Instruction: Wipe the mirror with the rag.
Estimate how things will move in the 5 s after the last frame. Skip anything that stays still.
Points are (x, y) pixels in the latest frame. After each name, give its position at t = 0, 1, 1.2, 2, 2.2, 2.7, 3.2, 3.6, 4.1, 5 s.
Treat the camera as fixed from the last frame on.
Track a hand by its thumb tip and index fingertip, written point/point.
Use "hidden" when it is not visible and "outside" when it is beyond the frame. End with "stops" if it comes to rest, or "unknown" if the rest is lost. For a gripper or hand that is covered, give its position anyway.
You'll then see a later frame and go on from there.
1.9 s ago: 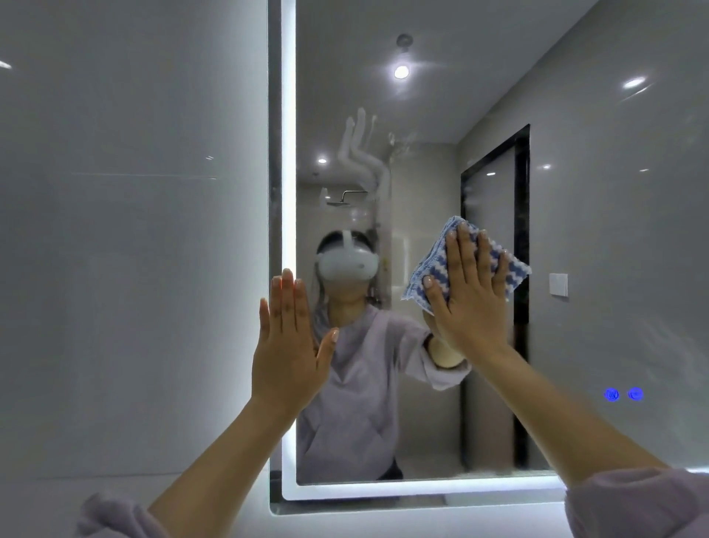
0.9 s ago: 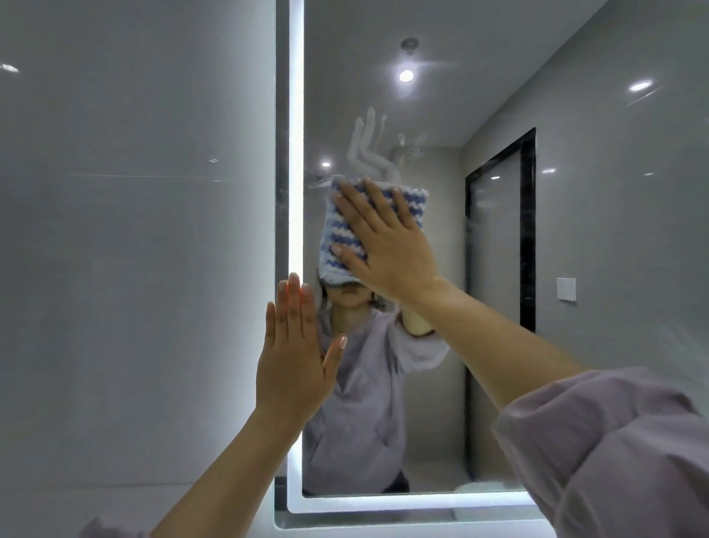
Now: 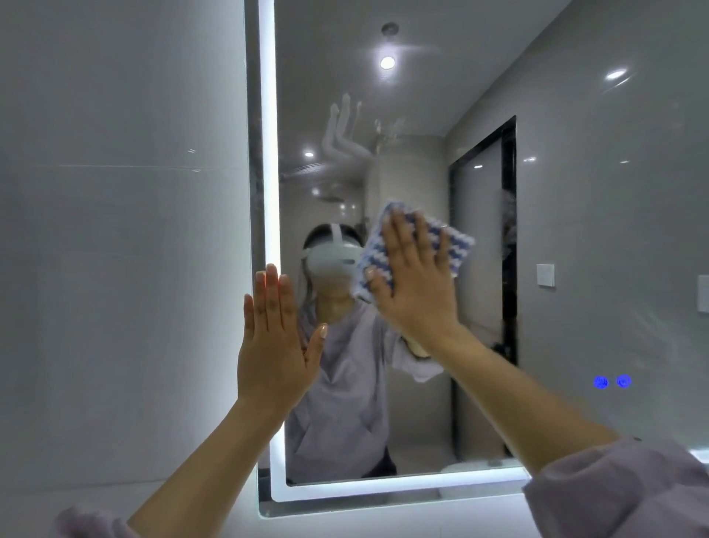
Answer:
blue and white striped rag: (412, 257) (543, 310) (511, 305) (423, 291) (477, 274) (511, 253) (357, 177) (316, 175) (432, 151) (331, 148)
right hand: (371, 266)/(392, 217) (507, 316)/(524, 276) (473, 311)/(493, 269) (388, 306)/(390, 256) (442, 283)/(455, 238) (484, 240)/(519, 211) (318, 185)/(333, 134) (279, 193)/(286, 140) (398, 154)/(413, 104) (293, 162)/(304, 110)

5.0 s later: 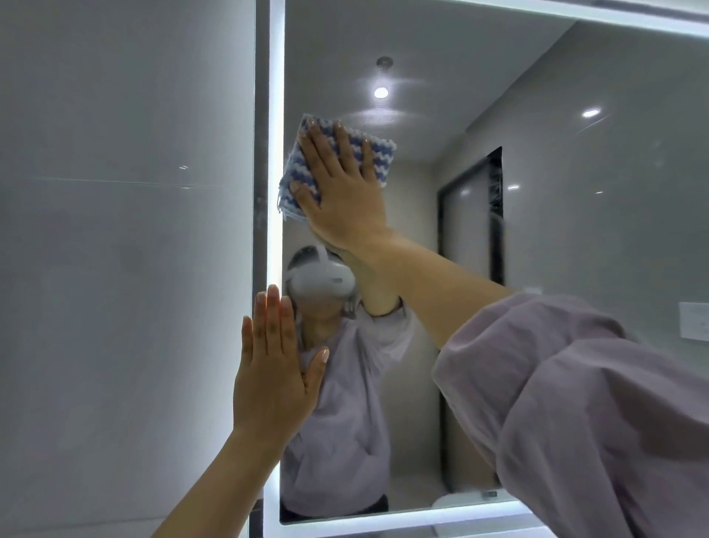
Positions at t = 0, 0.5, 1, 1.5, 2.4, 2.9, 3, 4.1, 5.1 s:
blue and white striped rag: (337, 172) (449, 180) (469, 240) (446, 363) (486, 361) (563, 352) (577, 346) (564, 441) (663, 470)
left hand: (324, 347)/(282, 297) (324, 349)/(281, 297) (326, 350)/(282, 298) (326, 349)/(282, 297) (391, 381)/(354, 322) (457, 423)/(407, 371) (457, 428)/(407, 374) (499, 390)/(469, 347) (499, 391)/(472, 345)
right hand: (299, 184)/(311, 134) (414, 184)/(435, 137) (435, 238)/(466, 199) (412, 372)/(430, 325) (455, 377)/(460, 325) (536, 369)/(528, 319) (551, 365)/(542, 315) (530, 459)/(527, 408) (635, 483)/(622, 437)

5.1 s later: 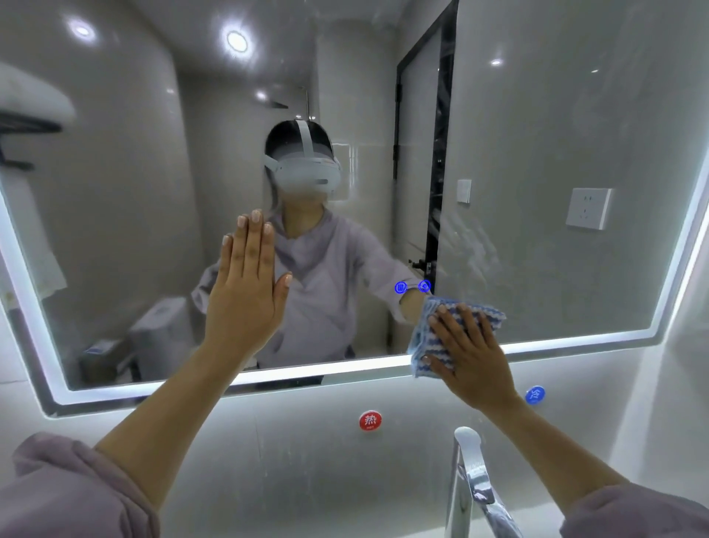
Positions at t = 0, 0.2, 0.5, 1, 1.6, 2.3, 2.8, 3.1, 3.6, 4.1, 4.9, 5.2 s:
blue and white striped rag: (456, 337) (472, 334) (436, 337) (328, 352) (421, 348) (435, 338) (423, 343) (468, 337) (478, 282) (487, 196) (470, 322) (482, 270)
right hand: (429, 348)/(435, 312) (446, 338)/(464, 306) (408, 341)/(433, 304) (298, 370)/(299, 328) (399, 366)/(390, 332) (407, 347)/(420, 306) (400, 353)/(399, 314) (449, 342)/(458, 304) (458, 285)/(463, 245) (461, 196)/(479, 154) (453, 325)/(459, 288) (460, 267)/(470, 231)

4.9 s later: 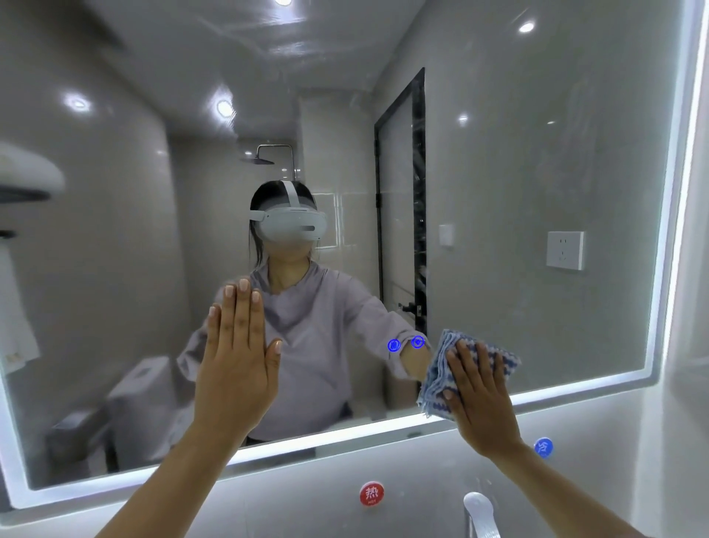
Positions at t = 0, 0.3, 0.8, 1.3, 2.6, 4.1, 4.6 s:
blue and white striped rag: (468, 377) (473, 322) (466, 272) (327, 293) (455, 286) (471, 278) (399, 262)
right hand: (450, 380)/(452, 342) (451, 321)/(457, 284) (441, 267)/(462, 236) (293, 305)/(293, 259) (426, 290)/(440, 249) (442, 290)/(449, 246) (360, 277)/(374, 228)

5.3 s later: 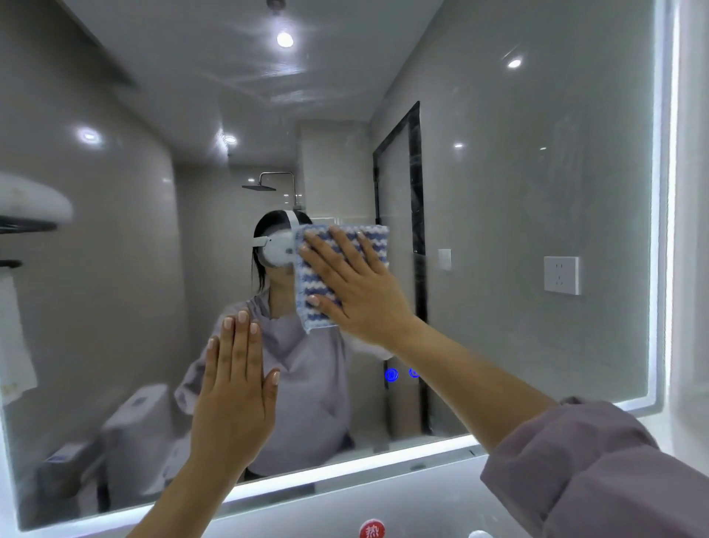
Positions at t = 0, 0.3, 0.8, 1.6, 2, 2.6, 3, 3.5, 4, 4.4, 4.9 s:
blue and white striped rag: (342, 276) (452, 268) (461, 272) (309, 284) (388, 278) (457, 277) (364, 279) (385, 277) (465, 274) (399, 279) (276, 266)
right hand: (314, 292)/(312, 243) (425, 276)/(435, 235) (424, 268)/(453, 235) (299, 299)/(285, 261) (370, 285)/(363, 248) (432, 279)/(442, 244) (334, 290)/(334, 248) (363, 288)/(359, 249) (442, 279)/(448, 243) (370, 287)/(377, 247) (244, 285)/(243, 239)

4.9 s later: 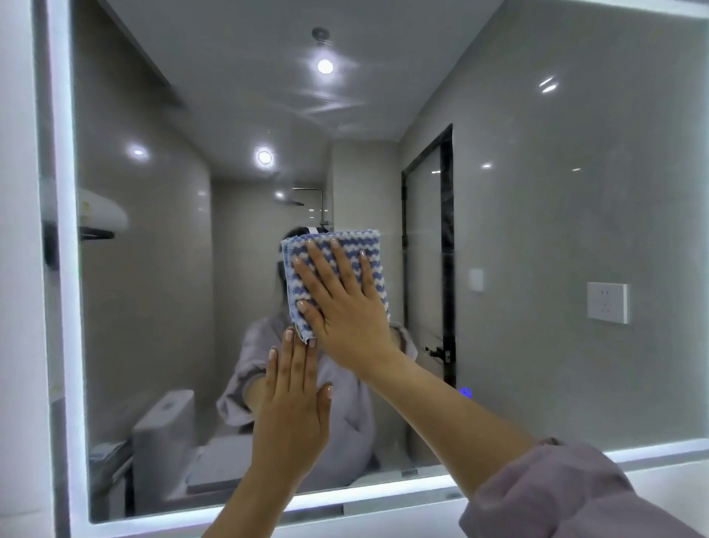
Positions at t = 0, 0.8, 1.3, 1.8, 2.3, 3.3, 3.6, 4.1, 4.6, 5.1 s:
blue and white striped rag: (336, 283) (474, 247) (470, 246) (334, 208) (384, 202) (450, 193) (316, 189) (334, 185) (465, 189) (499, 244)
left hand: (327, 381)/(303, 341) (327, 381)/(307, 337) (304, 295)/(272, 252) (305, 310)/(277, 271) (306, 313)/(275, 271) (306, 314)/(276, 268) (307, 312)/(276, 267) (306, 312)/(277, 265) (305, 313)/(275, 269) (319, 314)/(283, 274)
right hand: (306, 300)/(307, 256) (443, 250)/(455, 216) (439, 252)/(457, 211) (295, 220)/(302, 168) (356, 219)/(357, 175) (417, 196)/(441, 156) (278, 209)/(284, 156) (305, 206)/(308, 156) (435, 192)/(451, 155) (470, 249)/(485, 211)

